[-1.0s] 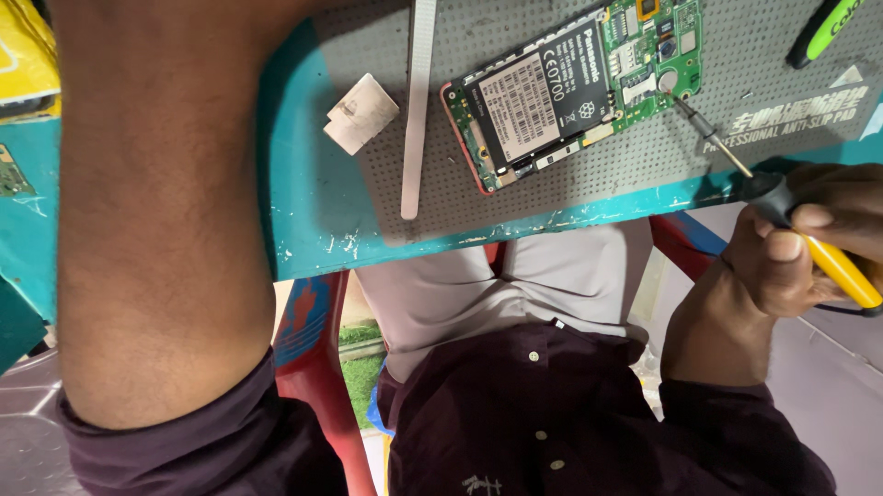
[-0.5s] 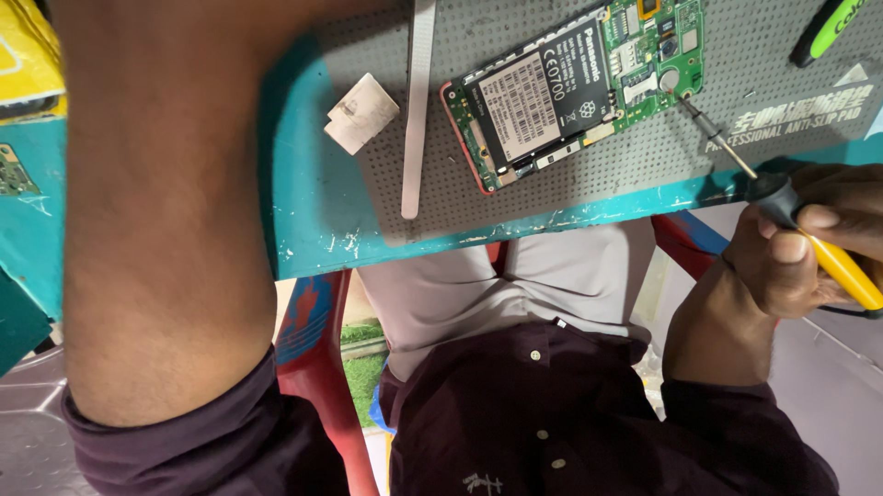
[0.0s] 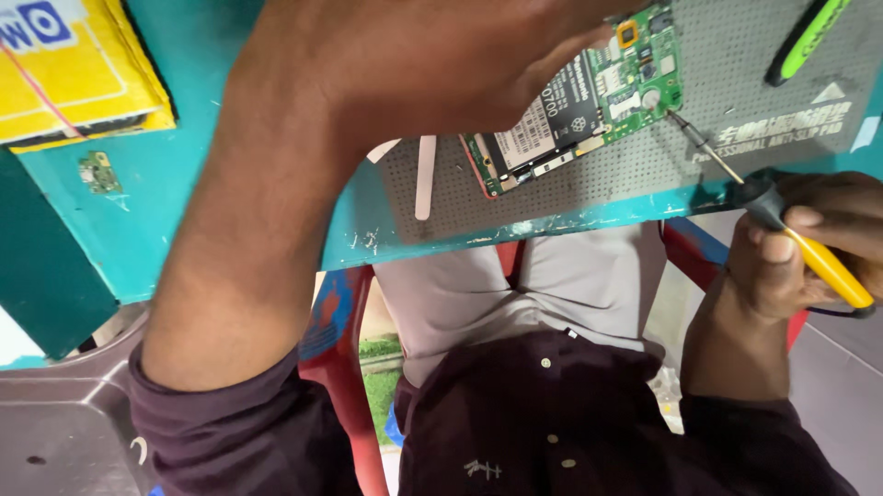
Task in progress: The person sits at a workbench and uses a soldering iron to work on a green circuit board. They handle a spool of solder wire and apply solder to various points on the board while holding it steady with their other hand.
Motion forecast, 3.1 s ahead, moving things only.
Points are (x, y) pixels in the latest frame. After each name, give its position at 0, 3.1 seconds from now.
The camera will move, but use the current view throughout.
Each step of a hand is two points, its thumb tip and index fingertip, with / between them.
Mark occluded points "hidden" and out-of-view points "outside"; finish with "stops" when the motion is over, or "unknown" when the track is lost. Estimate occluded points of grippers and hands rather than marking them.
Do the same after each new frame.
left hand: (587, 22)/(616, 6) (497, 38)/(528, 32)

